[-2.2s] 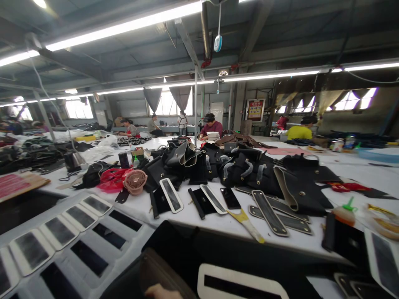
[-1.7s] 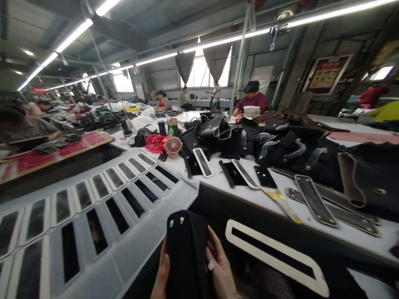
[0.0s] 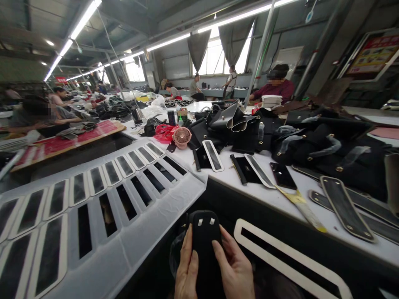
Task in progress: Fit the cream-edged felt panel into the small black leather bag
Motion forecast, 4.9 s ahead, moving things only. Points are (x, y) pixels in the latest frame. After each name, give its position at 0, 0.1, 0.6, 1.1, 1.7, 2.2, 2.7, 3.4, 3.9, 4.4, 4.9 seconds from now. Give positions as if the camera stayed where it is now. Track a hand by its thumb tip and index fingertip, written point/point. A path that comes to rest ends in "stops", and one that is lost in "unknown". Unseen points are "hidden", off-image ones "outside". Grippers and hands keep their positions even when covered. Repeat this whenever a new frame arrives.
small black leather bag: (204, 253) (204, 254) (205, 258) (204, 260) (204, 271) (204, 262) (204, 267) (207, 285) (213, 284) (218, 277) (219, 269)
cream-edged felt panel: hidden hidden hidden hidden (211, 248) (213, 246) (215, 244) (222, 259) (223, 279) hidden hidden
left hand: (190, 249)/(190, 229) (188, 249)/(188, 229) (185, 236)/(189, 216) (187, 227)/(207, 225) (191, 229)/(210, 236) (193, 228)/(213, 235) (206, 241)/(221, 251) (216, 246)/(227, 266) (227, 260)/(229, 261) (214, 249)/(225, 250) (215, 243)/(222, 246)
right hand: (216, 241)/(217, 225) (213, 248)/(216, 227) (217, 264)/(218, 240) (218, 239)/(214, 221) (221, 265)/(213, 266) (219, 243)/(217, 240) (219, 263)/(207, 258) (223, 292)/(218, 296) outside unknown

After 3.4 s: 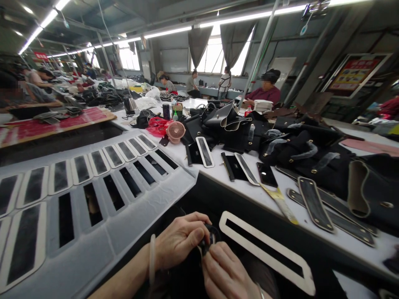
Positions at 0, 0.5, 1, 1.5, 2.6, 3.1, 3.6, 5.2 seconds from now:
small black leather bag: (193, 264) (199, 264) (203, 259) (205, 252) (195, 251) (193, 247) (195, 242) (208, 245)
cream-edged felt panel: (208, 243) (208, 260) hidden hidden hidden hidden hidden hidden
left hand: (204, 230)/(213, 249) (213, 244)/(215, 245) (201, 235)/(212, 236) (203, 230)/(209, 232) (192, 217)/(194, 211) (189, 215)/(191, 210) (187, 225)/(187, 206) (199, 241)/(203, 230)
right hand: (208, 270)/(202, 275) (212, 276)/(204, 286) unknown

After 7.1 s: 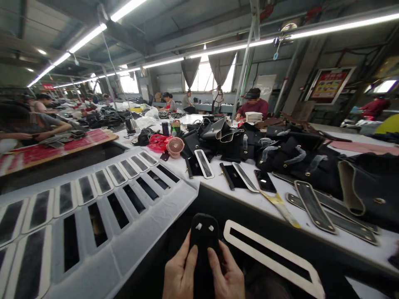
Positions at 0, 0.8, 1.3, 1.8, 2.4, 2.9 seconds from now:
small black leather bag: (204, 256) (202, 249) (210, 255) (211, 249) (214, 256) (214, 259)
left hand: (196, 246)/(193, 228) (193, 234)/(199, 250) (199, 246)/(201, 232) (209, 256)/(197, 213) (207, 240)/(207, 220) (208, 244)/(211, 225)

